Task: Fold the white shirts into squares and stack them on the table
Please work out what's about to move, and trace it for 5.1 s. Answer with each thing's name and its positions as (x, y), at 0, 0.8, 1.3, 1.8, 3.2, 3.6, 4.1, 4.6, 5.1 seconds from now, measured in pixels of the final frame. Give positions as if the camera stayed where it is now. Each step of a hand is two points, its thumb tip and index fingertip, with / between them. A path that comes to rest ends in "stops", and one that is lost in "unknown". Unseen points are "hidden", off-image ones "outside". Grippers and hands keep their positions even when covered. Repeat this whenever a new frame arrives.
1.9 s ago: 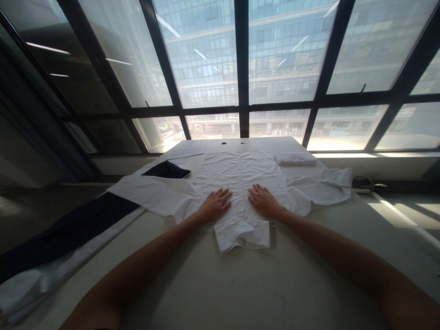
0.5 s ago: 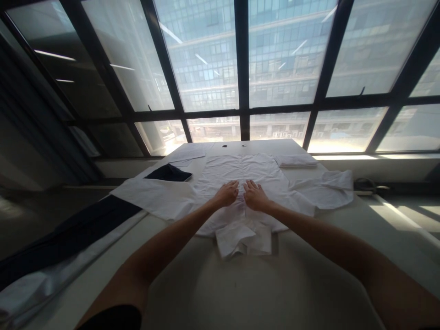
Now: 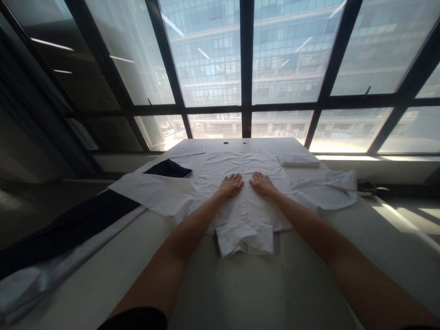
white long-sleeved shirt: (245, 194) (244, 195) (244, 203) (245, 212) (243, 212) (244, 213) (245, 214) (246, 215) (244, 225)
left hand: (243, 182)/(242, 176) (215, 177)/(211, 173) (213, 183)/(209, 179) (215, 187)/(211, 181) (238, 178)/(240, 172) (223, 173)/(224, 168) (238, 173)/(239, 166) (222, 167)/(222, 163) (227, 173)/(228, 168)
right hand: (250, 180)/(252, 174) (270, 176)/(274, 171) (272, 183)/(275, 177) (271, 189)/(274, 181) (246, 177)/(243, 171) (257, 171)/(258, 166) (242, 169)/(240, 165) (260, 165)/(262, 161) (256, 170)/(256, 165)

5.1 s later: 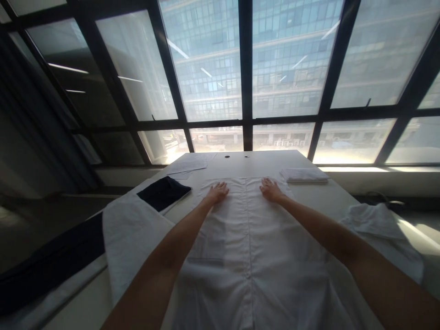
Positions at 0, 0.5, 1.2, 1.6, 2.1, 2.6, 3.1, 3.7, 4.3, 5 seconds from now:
white long-sleeved shirt: (249, 251) (247, 245) (249, 251) (248, 251) (249, 253) (246, 229) (245, 217) stops
left hand: (229, 191)/(230, 185) (227, 183)/(226, 179) (220, 184)/(220, 180) (227, 203)/(227, 196) (216, 253)/(216, 232) (217, 231)/(216, 215) (235, 208)/(235, 199) (225, 204)/(221, 197) (241, 215)/(243, 205) (240, 214)/(243, 204)
right hand: (261, 188)/(260, 181) (263, 181)/(263, 177) (267, 182)/(268, 178) (259, 200)/(259, 191) (278, 241)/(280, 224) (270, 219)/(271, 206) (248, 204)/(250, 195) (276, 202)/(279, 194) (276, 203)/(277, 196) (280, 195)/(278, 190)

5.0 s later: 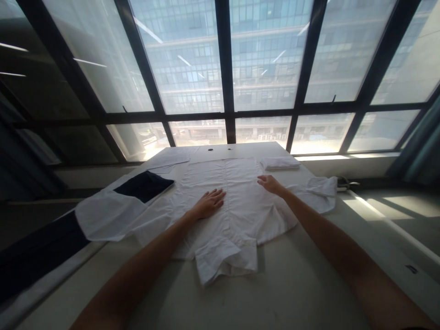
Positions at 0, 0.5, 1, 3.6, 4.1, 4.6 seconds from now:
right hand: (259, 182)/(257, 178) (313, 187)/(315, 185) (312, 183)/(314, 183) unknown

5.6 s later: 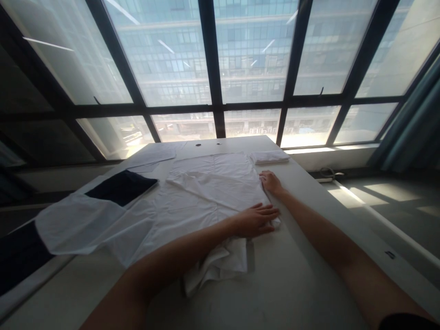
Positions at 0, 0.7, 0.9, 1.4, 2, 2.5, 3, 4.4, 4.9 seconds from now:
left hand: (274, 230)/(283, 217) (265, 217)/(265, 220) (265, 211)/(270, 200) (267, 223)/(271, 206) (267, 223)/(272, 204) (253, 194)/(257, 197) (201, 181)/(202, 175) (225, 188)/(226, 180) (225, 188)/(227, 180)
right hand: (262, 178)/(258, 175) (260, 180)/(260, 181) (262, 179)/(260, 180) (242, 194)/(238, 187) (258, 176)/(257, 171) (244, 191)/(242, 183) (246, 193)/(245, 184) (235, 206)/(232, 193) (260, 182)/(261, 176)

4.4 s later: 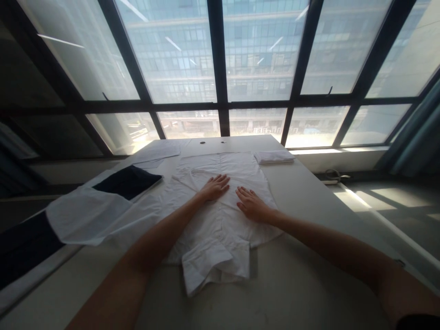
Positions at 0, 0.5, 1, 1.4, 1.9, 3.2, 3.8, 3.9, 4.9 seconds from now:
right hand: (238, 204)/(235, 192) (264, 181)/(265, 175) (241, 198)/(237, 188) (250, 219)/(242, 207) (249, 200)/(247, 188) (262, 192)/(265, 182) (263, 192)/(264, 183) (263, 192)/(264, 183) (243, 203)/(240, 193)

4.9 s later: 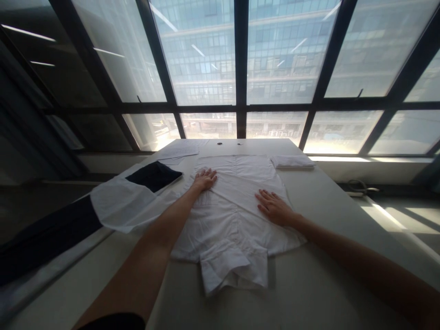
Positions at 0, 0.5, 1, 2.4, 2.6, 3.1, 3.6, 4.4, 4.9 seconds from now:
white long-sleeved shirt: (236, 206) (236, 216) (236, 216) (237, 216) (237, 216) (237, 216) (237, 215) (234, 213) (239, 218)
right hand: (258, 206)/(255, 195) (261, 216)/(257, 203) (260, 216)/(256, 203) (281, 195)/(283, 190) (282, 192)/(284, 189) (281, 192)/(283, 183) (270, 201)/(269, 191) (274, 202)/(272, 193) (276, 204)/(272, 196)

